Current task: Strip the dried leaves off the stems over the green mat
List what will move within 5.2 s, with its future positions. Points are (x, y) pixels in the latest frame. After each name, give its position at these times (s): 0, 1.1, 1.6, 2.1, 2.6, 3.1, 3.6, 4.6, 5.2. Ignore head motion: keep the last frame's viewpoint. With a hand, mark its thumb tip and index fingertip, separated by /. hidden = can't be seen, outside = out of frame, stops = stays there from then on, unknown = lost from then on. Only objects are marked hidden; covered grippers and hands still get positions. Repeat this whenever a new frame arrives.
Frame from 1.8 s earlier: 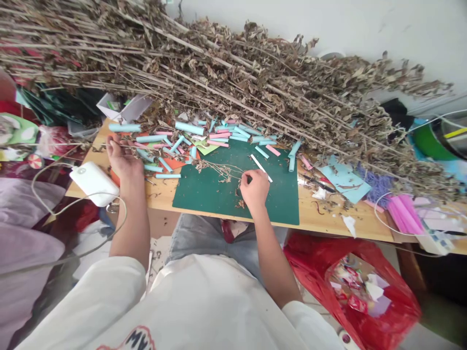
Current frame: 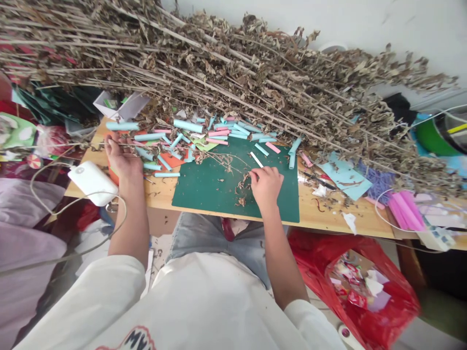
right hand: (253, 173)/(252, 173) (246, 171)/(242, 172) (251, 175)/(247, 172) unknown

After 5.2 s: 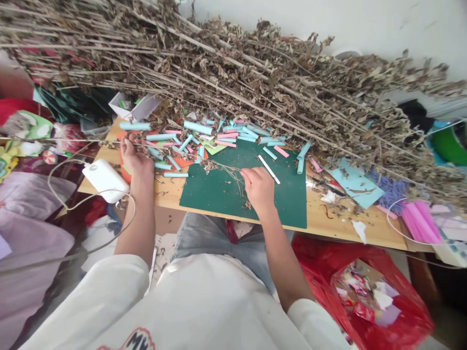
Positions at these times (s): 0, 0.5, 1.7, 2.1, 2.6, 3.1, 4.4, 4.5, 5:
long dried plant stem: (141, 146) (140, 145) (192, 156) (195, 157) (195, 155) (195, 152) (194, 157) (195, 157) (197, 160)
left hand: (125, 140)/(128, 141) (124, 141)/(125, 141) (219, 156)/(223, 152) (219, 159)/(226, 154) (234, 165)/(238, 162) (246, 171)/(252, 170) (261, 177)/(259, 178) stops
right hand: (243, 174)/(239, 173) (259, 181)/(255, 179) (304, 189)/(304, 178) (301, 198)/(297, 185) (290, 188)/(284, 186) (291, 187)/(285, 184) (288, 186)/(282, 181) (289, 186)/(283, 181) (292, 185)/(286, 183)

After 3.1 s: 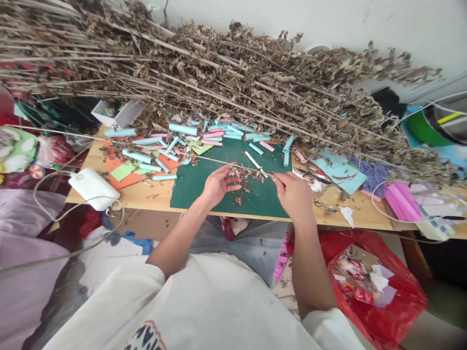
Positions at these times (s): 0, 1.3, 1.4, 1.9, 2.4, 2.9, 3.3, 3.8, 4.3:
left hand: (232, 168)/(238, 166) (247, 172)/(246, 174) (247, 172)/(245, 174) (247, 171)/(247, 174) (249, 174)/(252, 182) (244, 168)/(248, 173) (253, 171)/(253, 175) (247, 173)/(248, 168) (229, 171)/(231, 173)
right hand: (276, 179)/(271, 177) (273, 179)/(268, 175) (274, 178)/(269, 175) (277, 178)/(271, 177) (269, 177)/(266, 179) (266, 175)/(263, 168) (268, 175)/(265, 169) (269, 175)/(266, 167) (257, 182)/(263, 160)

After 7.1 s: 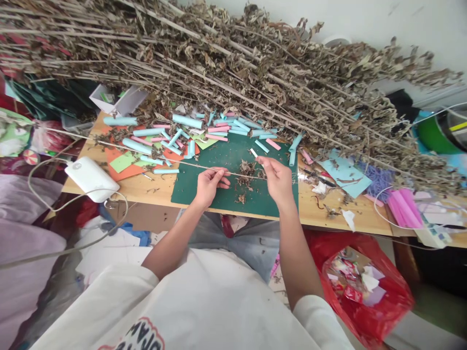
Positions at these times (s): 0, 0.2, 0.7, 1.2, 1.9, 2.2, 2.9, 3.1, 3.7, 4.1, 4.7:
right hand: (265, 162)/(256, 161) (269, 167)/(262, 160) (286, 164)/(283, 164) (271, 164)/(263, 161) (261, 180)/(257, 181) (270, 172)/(264, 171) (268, 180)/(263, 183) (270, 176)/(264, 178) (271, 162)/(264, 154) (267, 182)/(261, 183) (274, 167)/(269, 164)

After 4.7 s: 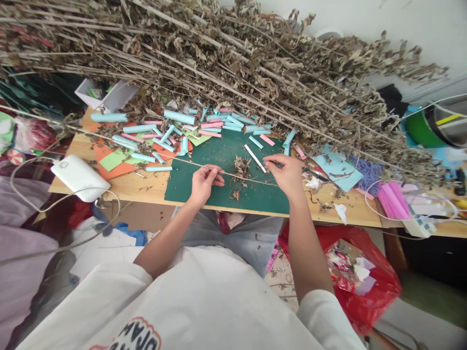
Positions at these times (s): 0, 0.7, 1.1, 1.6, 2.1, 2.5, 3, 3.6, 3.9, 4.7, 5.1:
long dried plant stem: (170, 157) (171, 157) (172, 158) (173, 156) (178, 163) (192, 159) (205, 161) (213, 166) (216, 167) (213, 168) (211, 168)
left hand: (219, 169)/(220, 171) (219, 168)/(220, 172) (218, 168)/(218, 171) (219, 168)/(219, 171) (232, 175)/(234, 180) (245, 185)/(245, 175) (255, 193)/(255, 195) (233, 177)/(230, 177) (235, 174)/(232, 177) (231, 170)/(229, 173) (230, 171)/(229, 174)
right hand: (268, 163)/(263, 160) (290, 175)/(284, 172) (266, 185)/(264, 185) (265, 187)/(265, 189) (267, 191)/(270, 184) (300, 228)/(299, 225) (284, 228)/(294, 215) (269, 207)/(263, 200) (255, 198)/(257, 182) (262, 168)/(258, 163) (244, 184)/(241, 178)

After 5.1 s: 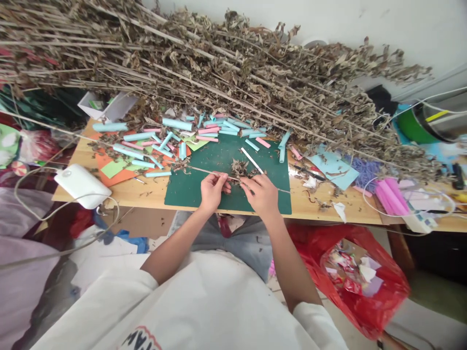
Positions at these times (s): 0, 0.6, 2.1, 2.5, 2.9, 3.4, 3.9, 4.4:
long dried plant stem: (210, 172) (211, 174) (236, 185) (235, 182) (234, 184) (234, 184) (233, 186) (233, 178)
left hand: (228, 174)/(227, 177) (227, 174)/(225, 178) (223, 176)/(228, 176) (223, 177)/(229, 179) (223, 176)/(229, 181) (223, 177)/(228, 179) (224, 178)/(229, 175) (219, 168)/(224, 168)
right hand: (242, 186)/(240, 180) (255, 171)/(252, 164) (235, 189)/(232, 182) (249, 173)/(248, 174) (258, 166)/(257, 168) (237, 180)/(237, 173) (236, 176)/(232, 178) (229, 207)/(223, 200)

